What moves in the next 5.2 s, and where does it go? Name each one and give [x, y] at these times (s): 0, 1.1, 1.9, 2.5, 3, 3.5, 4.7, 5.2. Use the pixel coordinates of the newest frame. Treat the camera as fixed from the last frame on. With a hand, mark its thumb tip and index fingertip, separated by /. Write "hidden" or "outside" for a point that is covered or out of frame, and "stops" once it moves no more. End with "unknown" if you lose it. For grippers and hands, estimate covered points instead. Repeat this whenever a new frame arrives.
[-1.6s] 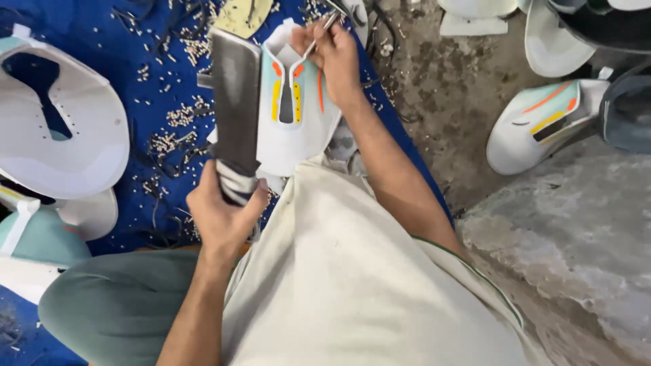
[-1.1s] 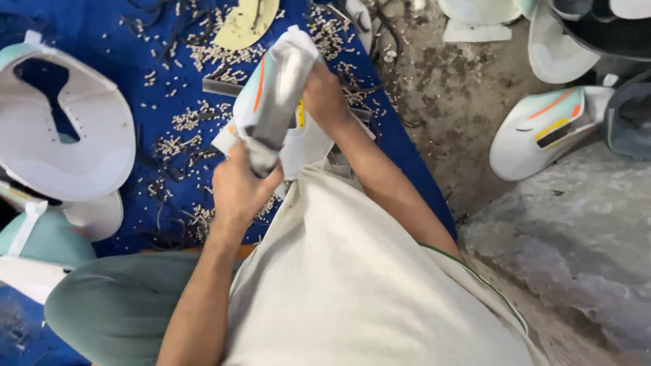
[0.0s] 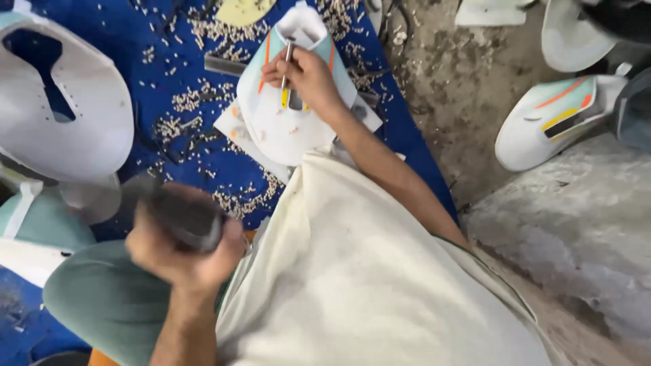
flat metal striking bar with wrapped handle: [163, 211] [134, 252] [239, 116] [234, 143] [225, 223] stops
metal hole punch: [287, 64] [299, 49] [318, 23] [310, 51] [401, 97] hidden hidden hidden
white and mint shoe upper with orange stripes: hidden hidden hidden hidden hidden hidden [334, 74] outside
left hand: [245, 202]/[209, 186] [257, 189]/[221, 165] [265, 167]/[245, 156] [257, 180]/[235, 174] [260, 115]/[232, 95] [256, 111]/[259, 114] [346, 166]/[308, 82] outside
right hand: [282, 57]/[278, 62] [287, 51]/[288, 52] [306, 24]/[303, 29] [308, 46]/[301, 46] [412, 87]/[406, 80] unknown

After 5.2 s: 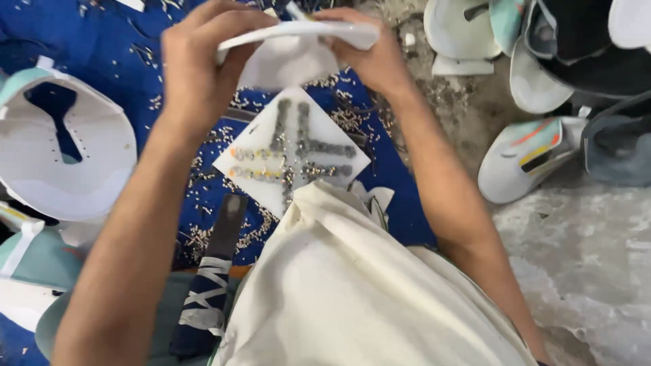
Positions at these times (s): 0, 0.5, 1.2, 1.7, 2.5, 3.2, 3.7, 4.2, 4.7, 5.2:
flat metal striking bar with wrapped handle: [212, 272] [212, 272] [223, 260] [189, 199] [261, 187] [273, 190] [285, 169] [262, 203] [251, 186] [274, 173]
metal hole punch: hidden hidden [310, 135] [308, 150] [321, 131] hidden hidden [347, 114] [316, 108] [301, 132]
white and mint shoe upper with orange stripes: [293, 46] [296, 135] stops
left hand: [250, 56]/[263, 34] [277, 196]/[292, 172] [233, 283]/[206, 243] [265, 250]/[211, 203] [273, 225]/[253, 214] [279, 218]/[258, 201] [288, 207]/[263, 184] [275, 235]/[256, 221] [268, 227]/[249, 222] [277, 215]/[261, 200]
right hand: [325, 57]/[324, 30] [330, 188]/[321, 163] [301, 138]/[298, 134] [304, 151]/[295, 144] [324, 124]/[319, 129] [313, 140]/[301, 128] [311, 137]/[298, 123] [347, 104]/[339, 107] [307, 111]/[304, 113] [300, 130]/[291, 123]

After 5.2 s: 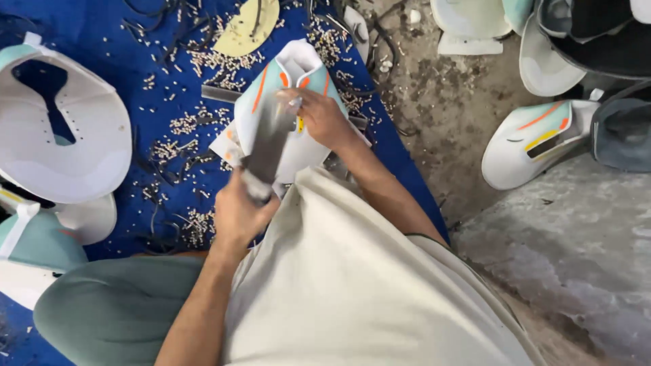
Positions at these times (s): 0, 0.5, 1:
flat metal striking bar with wrapped handle: [267, 158] [173, 268] [126, 247]
metal hole punch: [296, 106] [312, 75] [318, 57]
left hand: [272, 201]/[253, 185] [271, 204]/[243, 195] [263, 213]/[223, 192]
right hand: [295, 102]/[285, 95] [300, 73]/[297, 71] [311, 48]/[306, 54]

